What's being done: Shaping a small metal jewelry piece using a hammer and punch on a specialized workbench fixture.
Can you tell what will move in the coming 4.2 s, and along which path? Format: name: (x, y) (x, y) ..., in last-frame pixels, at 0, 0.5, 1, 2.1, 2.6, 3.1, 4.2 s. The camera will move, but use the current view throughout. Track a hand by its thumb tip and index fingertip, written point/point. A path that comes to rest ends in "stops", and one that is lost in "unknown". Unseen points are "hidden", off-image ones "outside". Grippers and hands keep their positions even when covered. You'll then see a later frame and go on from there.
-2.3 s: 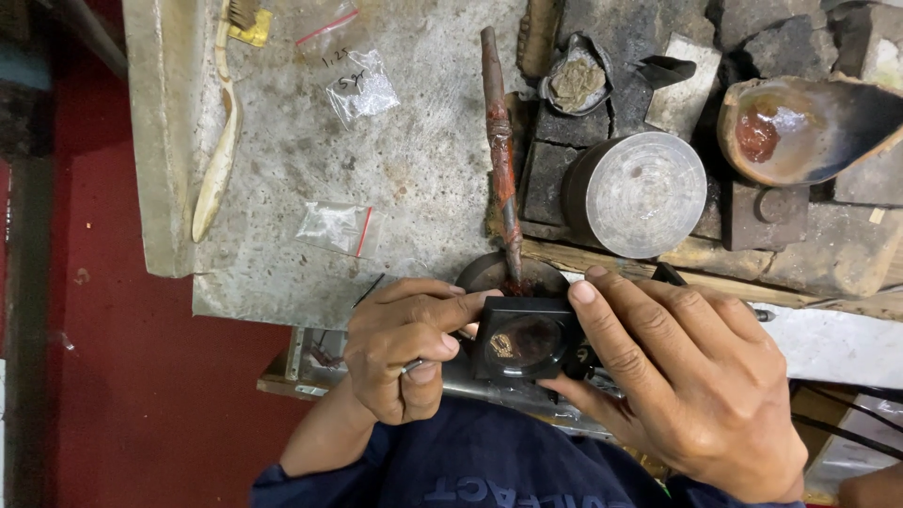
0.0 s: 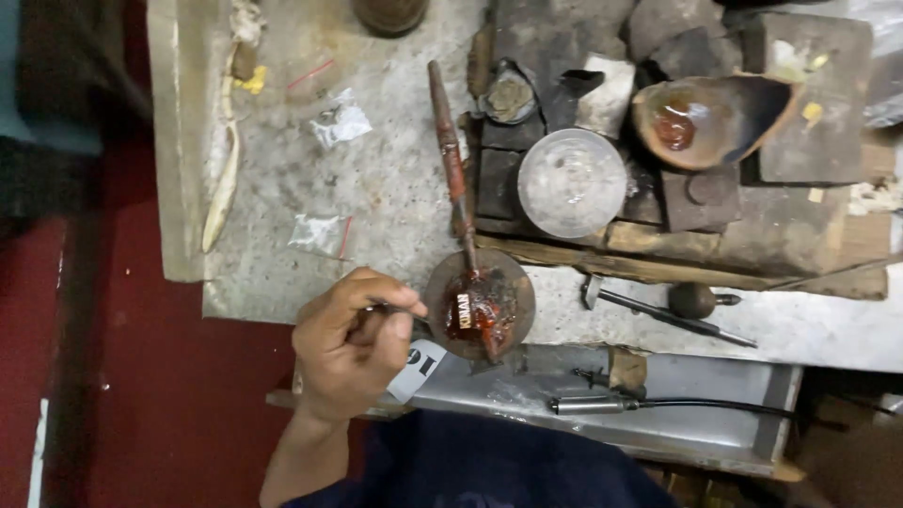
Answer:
small steel hammer with black handle: (663, 313) (640, 313) (671, 330) (662, 330) (664, 330) (645, 333) (572, 344)
thin steel punch: (402, 313) (413, 303) (422, 296) (431, 293) (435, 293) (449, 307) (459, 322)
left hand: (408, 314)/(410, 296) (404, 306)/(430, 301) (421, 303)/(437, 294) (425, 301)/(445, 293) (427, 298)/(446, 291) (442, 311)/(461, 305) (451, 323)/(456, 308)
right hand: (809, 369)/(806, 318) (658, 335)/(677, 324) (717, 350)/(699, 322) (696, 353)/(693, 326) (703, 352)/(698, 323) (681, 357)/(682, 320) (653, 387)/(616, 307)

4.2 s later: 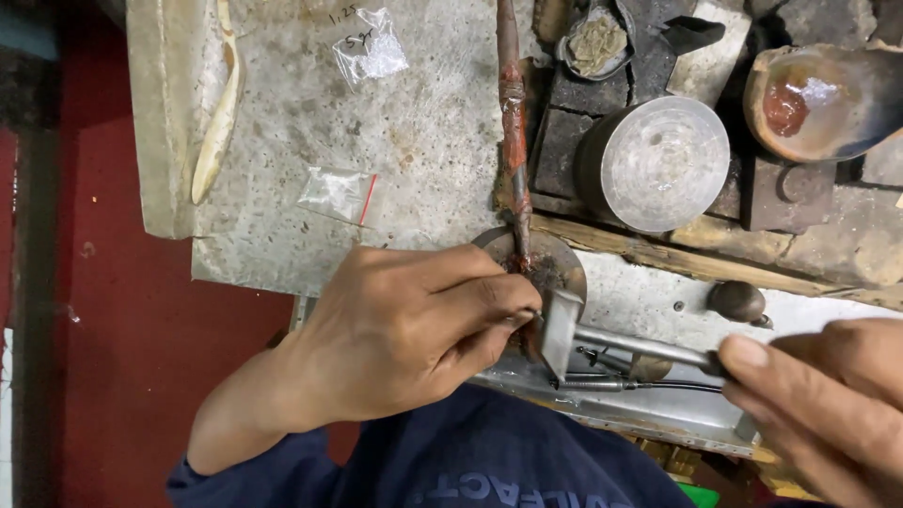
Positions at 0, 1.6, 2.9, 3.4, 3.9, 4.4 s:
small steel hammer with black handle: (652, 349) (663, 357) (615, 296) (631, 308) (748, 320) (744, 316)
round fixture with red shellac-coated rod and name pendant: (522, 233) (523, 244) (479, 336) (529, 358) stops
thin steel punch: (531, 313) outside hidden (535, 506) (544, 291) (543, 273)
left hand: (520, 313)/(528, 296) (499, 4)/outside (343, 474)/(367, 472) outside (538, 301)/(555, 284) (539, 292)/(558, 275)
right hand: (734, 404)/(721, 315) (666, 380)/(668, 355) (583, 317)/(611, 293) (613, 331)/(628, 301) (704, 328)/(729, 304) (704, 323)/(731, 301)

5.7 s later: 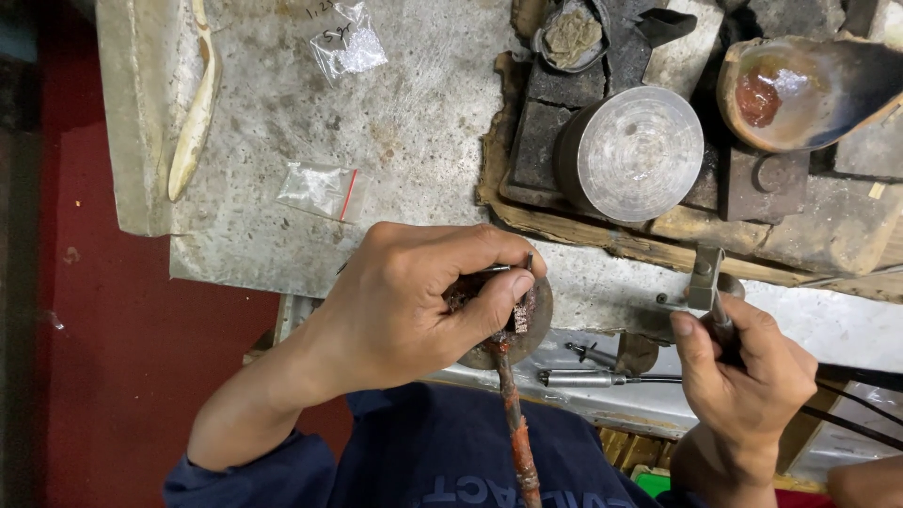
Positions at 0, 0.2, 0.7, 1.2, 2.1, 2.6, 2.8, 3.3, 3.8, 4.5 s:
small steel hammer with black handle: (713, 303) (712, 303) (711, 350) (675, 403) (665, 382) (721, 314) (724, 305) (720, 298) (715, 296) (712, 294)
thin steel punch: (526, 264) (527, 264) (548, 315) (548, 329) (555, 335) (462, 361) (453, 346) hidden hidden hidden
left hand: (522, 277)/(538, 272) (524, 280)/(539, 277) (532, 314)/(551, 301) (529, 323)/(543, 315) (541, 318)/(552, 313) (464, 363)/(485, 346) (458, 350)/(476, 327) (475, 330)/(495, 306) (504, 341)/(512, 315) (527, 321)/(531, 325)
right hand: (682, 316)/(716, 298) (681, 316)/(711, 298) (730, 378)/(726, 315) (731, 438)/(733, 364) (720, 425)/(714, 351) (729, 339)/(736, 316) (727, 329)/(729, 307) (725, 324)/(730, 302) (719, 323)/(728, 301) (715, 326)/(727, 300)

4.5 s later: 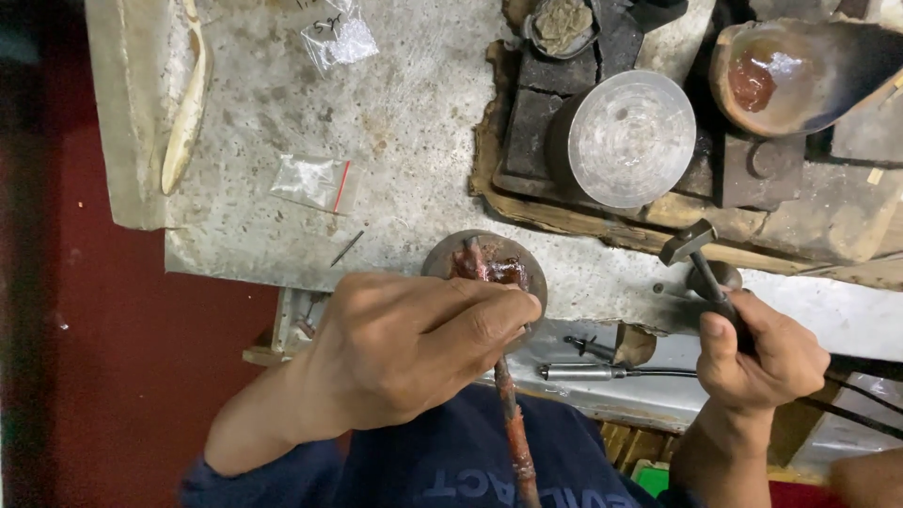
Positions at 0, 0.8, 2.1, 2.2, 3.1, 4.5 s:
small steel hammer with black handle: (711, 284) (635, 389) (657, 309) (650, 294) (662, 292) (662, 292)
round fixture with red shellac-coated rod and name pendant: (501, 358) (501, 358) (501, 358) (501, 358) (499, 358) (571, 303)
thin steel punch: hidden hidden hidden hidden (394, 287) (418, 236)
left hand: (523, 309)/(526, 313) (530, 339)/(553, 321) (476, 329)/(492, 309) (455, 328)/(469, 302) (386, 293)/(399, 276) (410, 263)/(424, 244)
right hand: (715, 316)/(728, 291) (664, 413)/(675, 364) (685, 331)/(705, 321) (679, 316)/(697, 299) outside/(513, 482) (732, 316)/(747, 293)

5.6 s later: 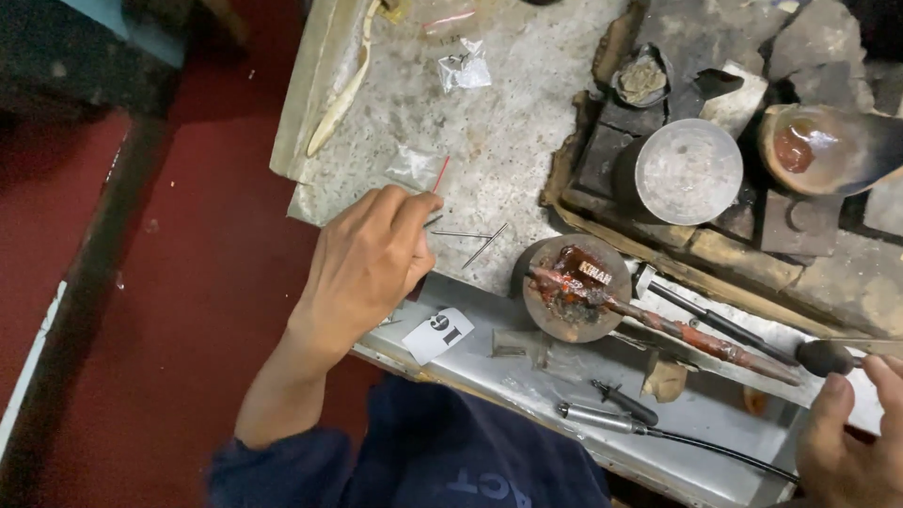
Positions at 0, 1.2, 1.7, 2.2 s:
small steel hammer with black handle: (713, 319) (713, 319) (703, 304) (774, 327)
thin steel punch: (432, 220) (295, 189) (330, 204) (412, 185)
left hand: (404, 228)/(431, 208) (310, 194)/(316, 179) (328, 205)/(333, 196) (416, 187)/(412, 174)

